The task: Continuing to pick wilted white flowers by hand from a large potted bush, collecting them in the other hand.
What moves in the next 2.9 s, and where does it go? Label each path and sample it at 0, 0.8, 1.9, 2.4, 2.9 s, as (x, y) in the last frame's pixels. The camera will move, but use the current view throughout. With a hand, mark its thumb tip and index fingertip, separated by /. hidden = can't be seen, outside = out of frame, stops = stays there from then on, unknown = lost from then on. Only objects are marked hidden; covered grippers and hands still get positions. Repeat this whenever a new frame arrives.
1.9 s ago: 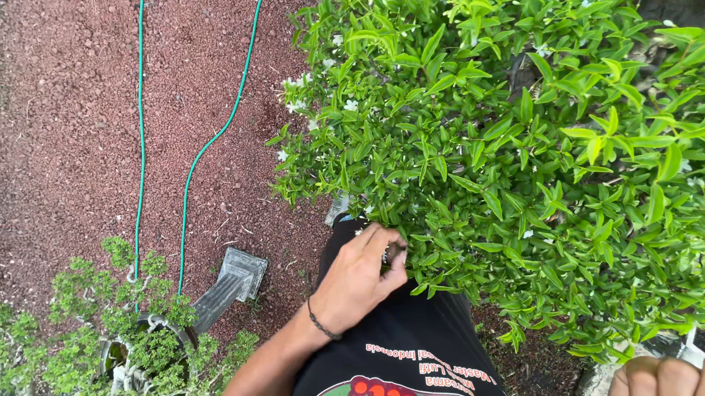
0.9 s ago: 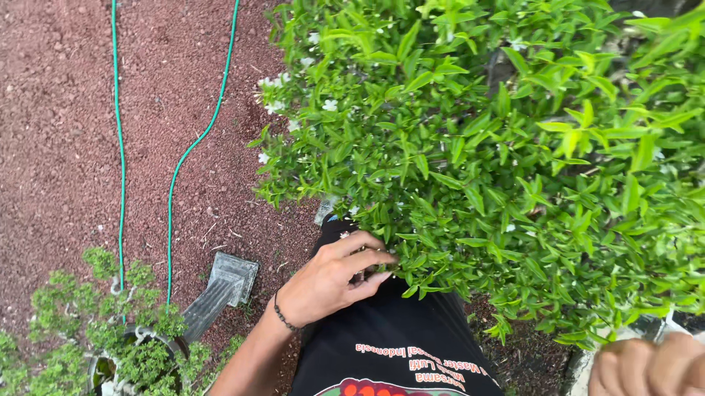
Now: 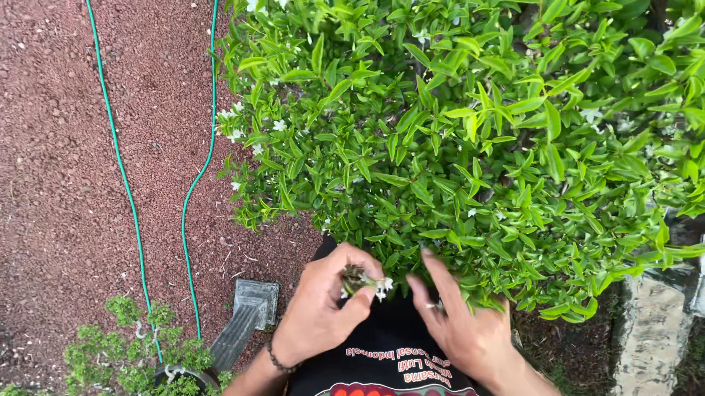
bunch of wilted white flowers: (359, 280) (398, 280) (397, 261) (407, 261) (417, 260)
left hand: (370, 293)/(377, 282) (418, 280)/(424, 263) (439, 271)/(426, 268) (438, 271)/(431, 263) (429, 265)/(430, 252)
right hand: (411, 286)/(422, 269) (436, 276)/(434, 265) (433, 292)/(433, 272) (439, 285)/(433, 274) (431, 293)/(432, 274)

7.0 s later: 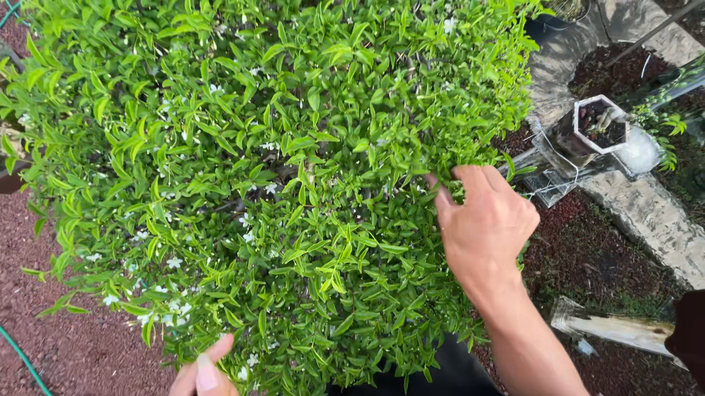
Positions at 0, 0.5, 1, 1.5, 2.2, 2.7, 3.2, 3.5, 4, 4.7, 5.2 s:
right hand: (439, 197)/(457, 182) (460, 191)/(466, 196) (442, 107)/(443, 112) (450, 186)/(434, 178) (404, 197)/(403, 164) (432, 169)/(418, 176) (440, 166)/(428, 171) (441, 164)/(425, 167) (449, 167)/(428, 165) (462, 163)/(434, 168) (459, 165)/(435, 168)

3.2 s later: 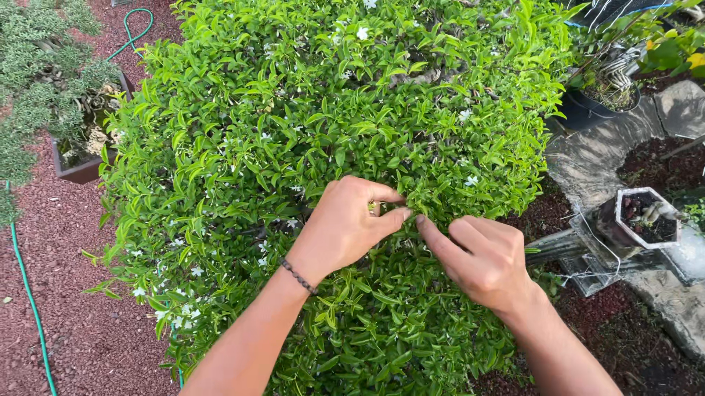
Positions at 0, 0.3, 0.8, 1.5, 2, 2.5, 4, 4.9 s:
bunch of wilted white flowers: (373, 207) (369, 209) (376, 202) (375, 204) (378, 203) (382, 206) (262, 251) (282, 214)
left hand: (407, 215)/(409, 203) (404, 214)/(407, 207) (416, 217)/(412, 212) (411, 219)/(412, 212) (417, 213)/(412, 211) (417, 215)/(414, 212) (268, 226)/(275, 244) (306, 214)/(314, 202)
right hand: (436, 234)/(426, 236) (437, 232)/(423, 232) (441, 237)/(424, 231) (452, 236)/(429, 235) (450, 237)/(430, 235) (447, 240)/(428, 235) (478, 165)/(474, 169) (434, 202)/(436, 206)

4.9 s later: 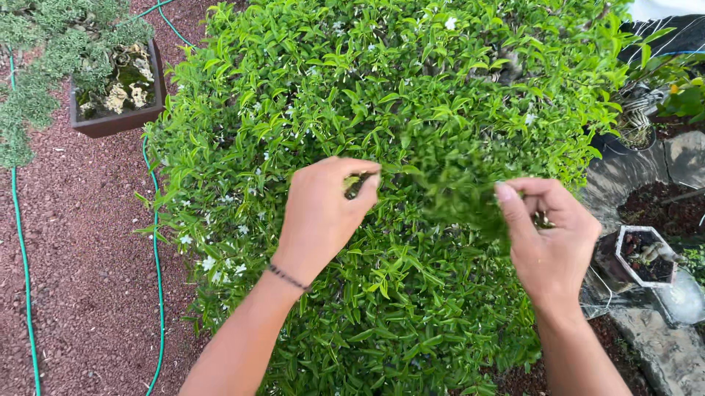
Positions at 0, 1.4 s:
bunch of wilted white flowers: (354, 184) (370, 178)
left hand: (379, 186)/(384, 177) (393, 193)/(388, 189)
right hand: (504, 193)/(506, 197) (463, 158)/(448, 146)

